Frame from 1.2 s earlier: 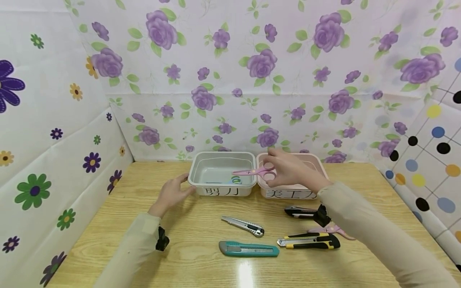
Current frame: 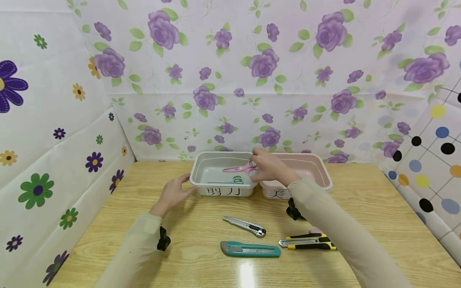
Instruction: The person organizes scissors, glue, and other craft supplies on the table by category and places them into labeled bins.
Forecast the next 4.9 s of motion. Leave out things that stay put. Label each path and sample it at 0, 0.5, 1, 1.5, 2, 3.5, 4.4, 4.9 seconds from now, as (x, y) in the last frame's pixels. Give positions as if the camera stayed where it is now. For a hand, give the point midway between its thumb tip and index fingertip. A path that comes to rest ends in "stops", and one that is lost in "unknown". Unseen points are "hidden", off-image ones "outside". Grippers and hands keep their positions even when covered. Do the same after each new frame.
right hand: (248, 170) (245, 171) (243, 173) (243, 173) (237, 173) (292, 179) (347, 213) (345, 223)

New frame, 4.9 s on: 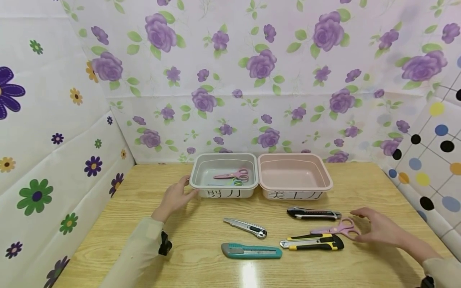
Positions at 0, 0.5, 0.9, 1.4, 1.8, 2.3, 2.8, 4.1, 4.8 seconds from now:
pink scissors: (336, 230) (336, 230) (336, 229) (336, 230) (338, 229) (341, 226) (334, 216) (289, 185) (265, 177)
right hand: (345, 223) (340, 224) (338, 224) (340, 225) (342, 224) (347, 221) (341, 211) (294, 180) (271, 174)

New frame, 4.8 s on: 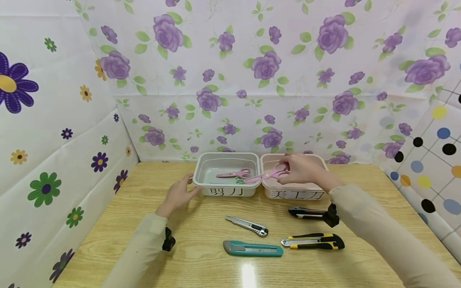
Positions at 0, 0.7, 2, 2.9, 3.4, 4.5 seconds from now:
pink scissors: (268, 175) (255, 170) (241, 174) (235, 175) (236, 177) (233, 181)
right hand: (274, 173) (261, 171) (244, 173) (238, 175) (240, 175) (238, 168)

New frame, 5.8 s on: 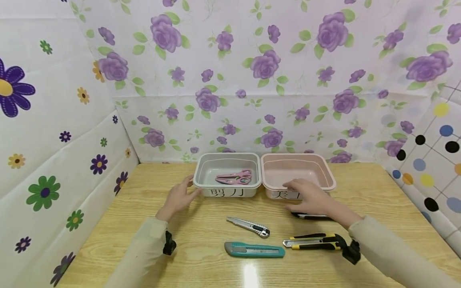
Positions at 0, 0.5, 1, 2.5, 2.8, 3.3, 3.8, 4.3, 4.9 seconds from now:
yellow and black utility knife: (315, 242) (315, 242) (315, 242) (319, 235) (318, 233) (317, 227) (315, 214) (312, 199) (310, 185)
right hand: (280, 194) (310, 215) (323, 230) (321, 232) (320, 229) (320, 222) (318, 211) (316, 196) (314, 183)

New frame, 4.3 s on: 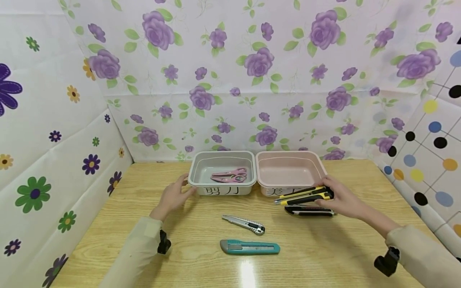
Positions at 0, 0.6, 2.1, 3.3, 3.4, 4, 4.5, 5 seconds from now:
yellow and black utility knife: (305, 196) (304, 182) (297, 170) (291, 175) (291, 175) (291, 176) (289, 177) (287, 173)
right hand: (309, 193) (308, 180) (300, 168) (293, 173) (293, 173) (294, 174) (294, 171) (296, 171)

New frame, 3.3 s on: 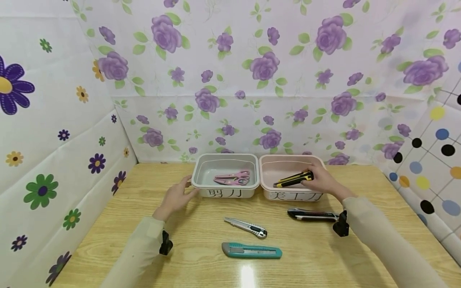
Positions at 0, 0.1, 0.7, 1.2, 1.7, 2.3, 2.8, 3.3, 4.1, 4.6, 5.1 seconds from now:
right hand: (297, 177) (297, 177) (298, 178) (297, 174) (300, 174) (308, 188) (314, 207) (315, 212) (311, 215) (312, 215) (311, 211)

